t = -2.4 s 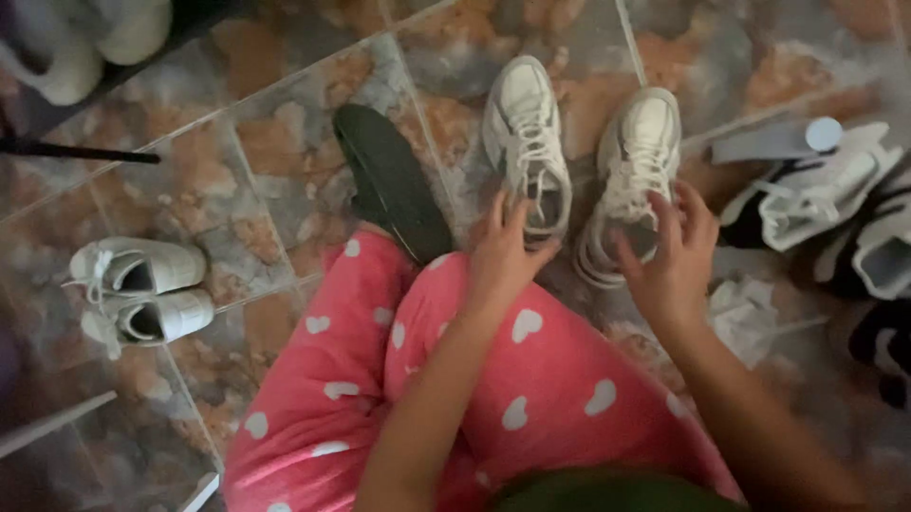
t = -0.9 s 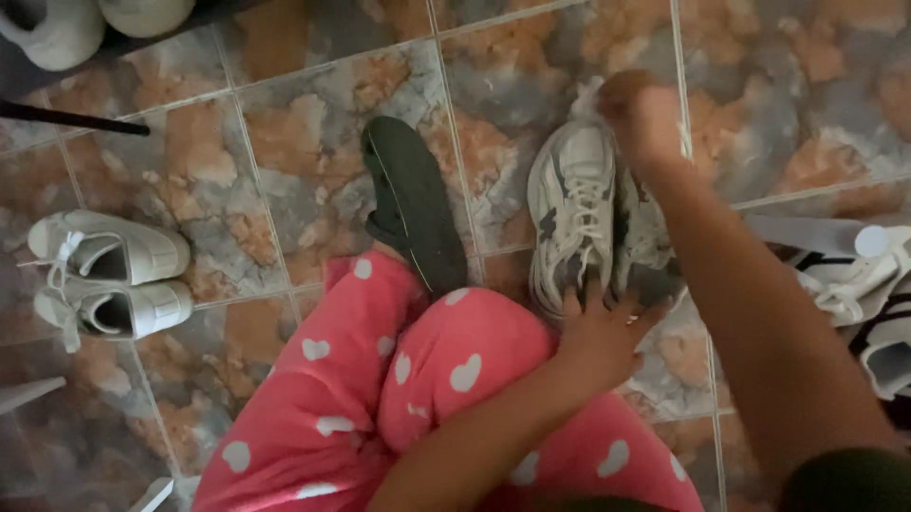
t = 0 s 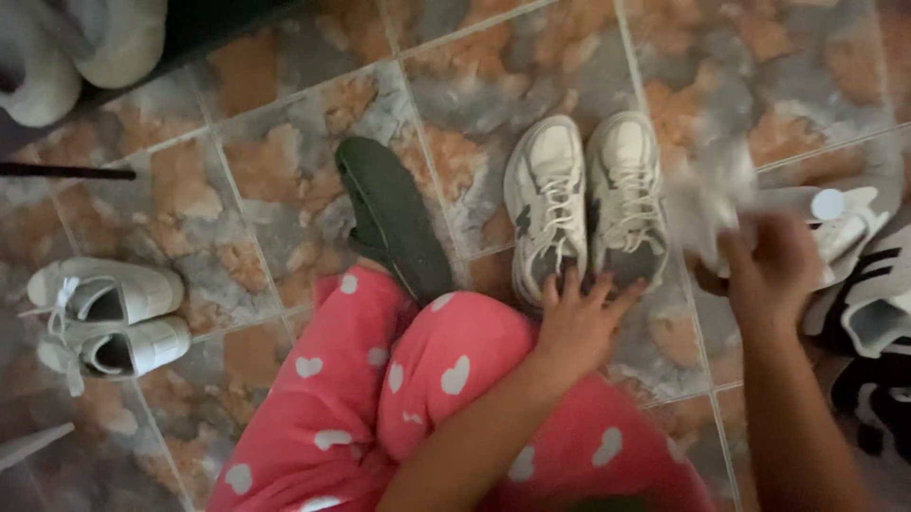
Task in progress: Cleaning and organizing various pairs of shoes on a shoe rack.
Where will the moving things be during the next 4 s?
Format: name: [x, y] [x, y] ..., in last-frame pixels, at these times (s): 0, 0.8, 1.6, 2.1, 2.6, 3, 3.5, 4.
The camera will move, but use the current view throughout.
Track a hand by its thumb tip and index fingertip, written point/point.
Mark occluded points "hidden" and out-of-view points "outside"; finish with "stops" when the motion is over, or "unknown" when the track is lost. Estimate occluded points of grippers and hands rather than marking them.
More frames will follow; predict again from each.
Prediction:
cream and gray running sneaker: [548, 206] [543, 205] [560, 243] [314, 290] hidden outside outside outside
cream and gray running sneaker: [626, 199] [630, 210] [630, 254] [427, 286] hidden hidden hidden outside
crumpled white wipe: [707, 196] [665, 410] stops
left hand: [617, 330]/[642, 282] [522, 227]/[519, 218] [542, 295]/[505, 252] [410, 312]/[337, 349] outside outside outside outside
right hand: [728, 231]/[737, 228] [565, 316]/[578, 274] [569, 280]/[591, 271] [355, 400]/[386, 337] outside outside unknown

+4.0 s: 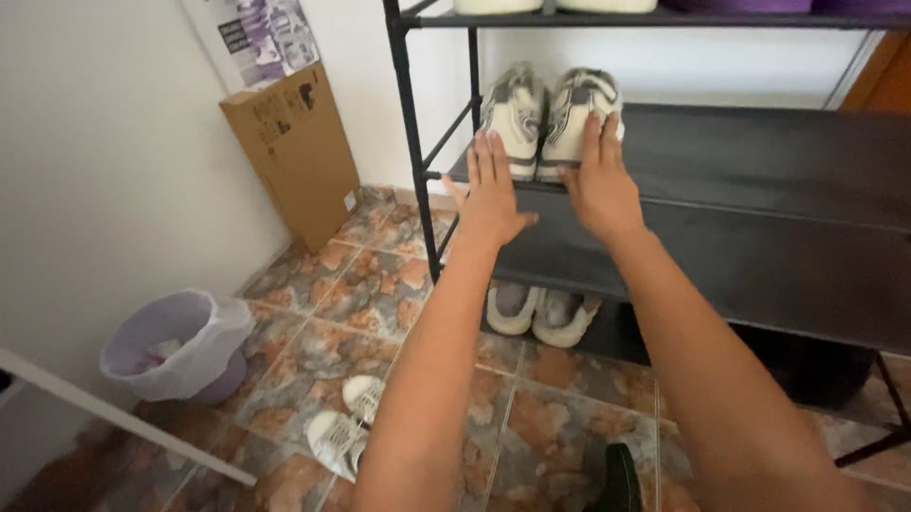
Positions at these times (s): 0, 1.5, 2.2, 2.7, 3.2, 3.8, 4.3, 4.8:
black sneaker with white stripes: outside outside outside outside outside [625, 473] [615, 468] [629, 497]
black sneaker with white stripes: outside outside outside outside outside [681, 477] [669, 488] [680, 503]
left hand: [538, 217]/[494, 130] outside outside outside outside outside outside [666, 502]/[663, 479]
right hand: [563, 168]/[599, 112] outside outside outside outside outside [673, 499]/[679, 482] [718, 476]/[717, 483]

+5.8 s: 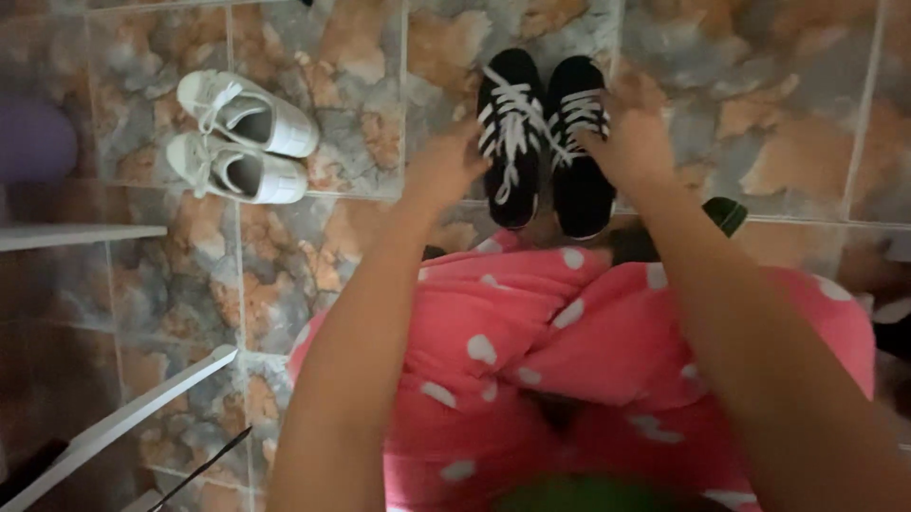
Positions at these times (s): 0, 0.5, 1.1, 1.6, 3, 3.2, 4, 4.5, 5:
black sneaker with white stripes: [511, 135] [516, 129] [524, 133] [522, 129] [498, 181] stops
black sneaker with white stripes: [579, 145] [594, 135] [594, 135] [594, 135] [582, 129] [584, 132] [572, 187] stops
white powder bottle with blue label: [910, 310] [910, 310] [910, 310] [910, 310] [910, 310] [910, 310] [910, 310] [645, 234] [585, 255]
left hand: [487, 164]/[480, 131] [506, 170]/[512, 152] [509, 179]/[515, 149] [518, 160]/[520, 139] [543, 167]/[561, 119] [558, 154]/[561, 125] [459, 159]/[454, 131] [631, 285]/[604, 207] [606, 271]/[584, 209]
right hand: [577, 134]/[602, 92] [529, 178]/[525, 142] [525, 172]/[522, 152] [560, 102]/[562, 96] [608, 171]/[613, 122] [601, 174]/[624, 151] outside [641, 243]/[692, 221] [559, 237]/[588, 227]

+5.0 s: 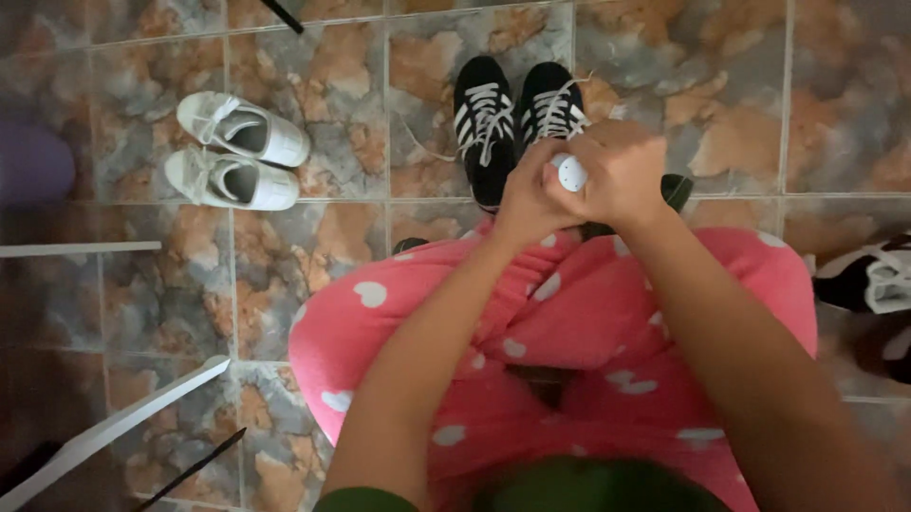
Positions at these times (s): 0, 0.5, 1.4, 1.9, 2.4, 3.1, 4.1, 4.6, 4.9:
black sneaker with white stripes: [484, 128] [484, 128] [502, 88] [505, 87] [503, 99] stops
black sneaker with white stripes: [552, 114] [552, 114] [552, 114] [552, 114] [550, 72] [554, 81] [626, 81] [672, 60] [636, 73]
white powder bottle with blue label: [569, 176] [557, 120] [544, 139] [557, 141] [642, 137] [608, 148] [883, 169] stops
left hand: [591, 202]/[567, 144] [501, 151]/[507, 98] [512, 98]/[522, 91] [510, 97]/[519, 86] [562, 129]/[574, 91] [569, 107]/[575, 101] [592, 101]/[585, 90] [615, 105]/[609, 100] [612, 114]/[608, 107]
right hand: [545, 165]/[571, 154] [565, 171]/[589, 116] [570, 155]/[549, 129] [578, 159]/[576, 115] [659, 160]/[668, 114] [634, 165]/[622, 138] [853, 190]/[910, 161] [750, 78]/[772, 26] [673, 50]/[684, 11]

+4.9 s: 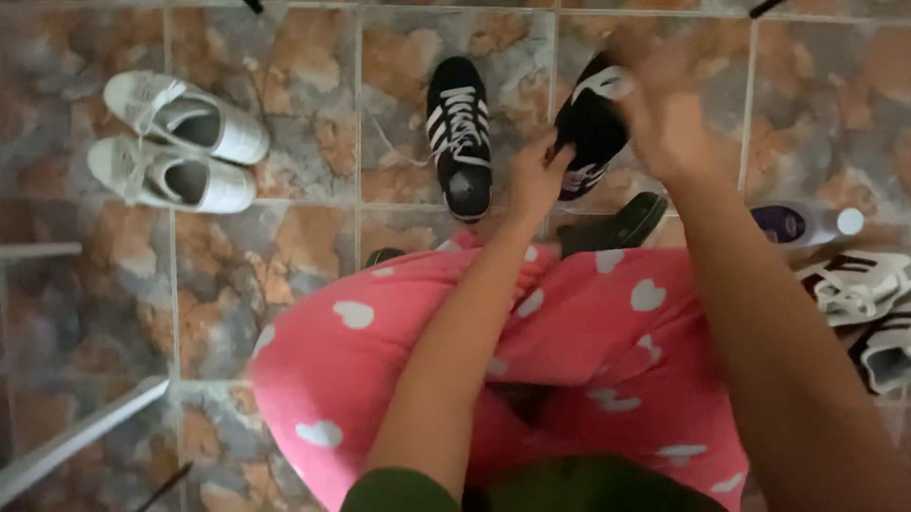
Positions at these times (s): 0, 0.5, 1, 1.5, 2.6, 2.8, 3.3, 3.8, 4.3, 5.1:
black sneaker with white stripes: [460, 137] [460, 137] [460, 137] [460, 137] [460, 137] [460, 137] [460, 137] [460, 137] [460, 137] [476, 117]
black sneaker with white stripes: [591, 125] [594, 138] [608, 136] [569, 120] [579, 128] [567, 124] [573, 111] [579, 108] [570, 114] [568, 102]
left hand: [567, 153]/[563, 145] [572, 158]/[564, 150] [577, 164]/[570, 150] [597, 140]/[594, 124] [551, 149]/[565, 113] [532, 138]/[553, 102] [561, 125]/[566, 132] [560, 128]/[568, 125] [549, 131]/[564, 105] [470, 117]/[467, 87]
right hand: [626, 100]/[637, 62] [617, 102]/[622, 67] [645, 108]/[646, 101] [595, 185]/[619, 164] [584, 153]/[600, 111] [573, 156]/[594, 107] [585, 121]/[592, 141] [577, 149]/[569, 157] [577, 157]/[579, 149] [532, 169]/[535, 160]

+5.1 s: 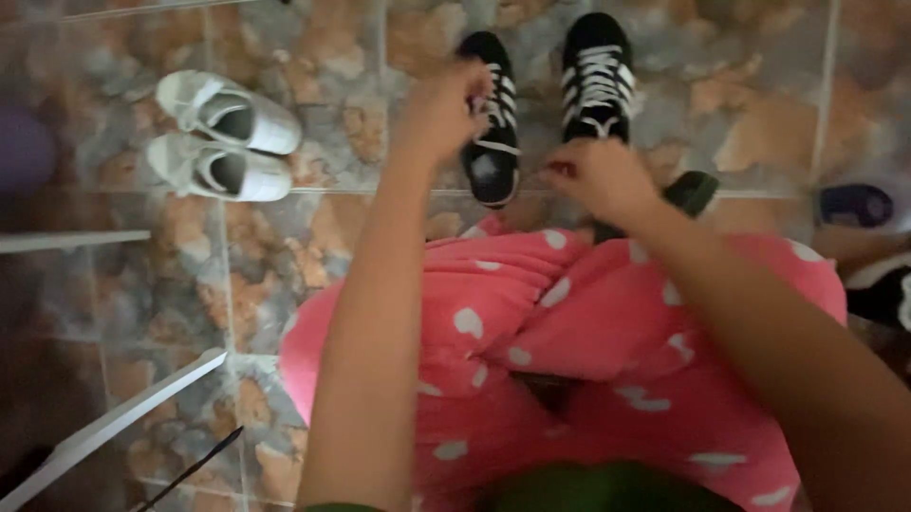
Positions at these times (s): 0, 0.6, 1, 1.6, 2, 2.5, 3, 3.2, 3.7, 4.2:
black sneaker with white stripes: [490, 119] [473, 118] [477, 110] [481, 103] [487, 136] [483, 134] [513, 131] [514, 122] [506, 137] [423, 125]
left hand: [479, 122]/[474, 91] [481, 169]/[484, 139] [478, 148]/[468, 137] [477, 141]/[479, 127] [472, 116]/[467, 106] [458, 127]/[459, 129] [497, 146]/[509, 145] [489, 142]/[495, 145] [491, 160]/[497, 170] [454, 129]/[448, 112]
right hand: [545, 175]/[550, 165] [501, 145]/[502, 131] [503, 132]/[505, 116] [511, 128]/[508, 104] [518, 92]/[513, 55] [500, 110]/[535, 47] [537, 107]/[550, 42] [527, 102]/[534, 41] [502, 137]/[520, 48] [497, 162]/[517, 136]

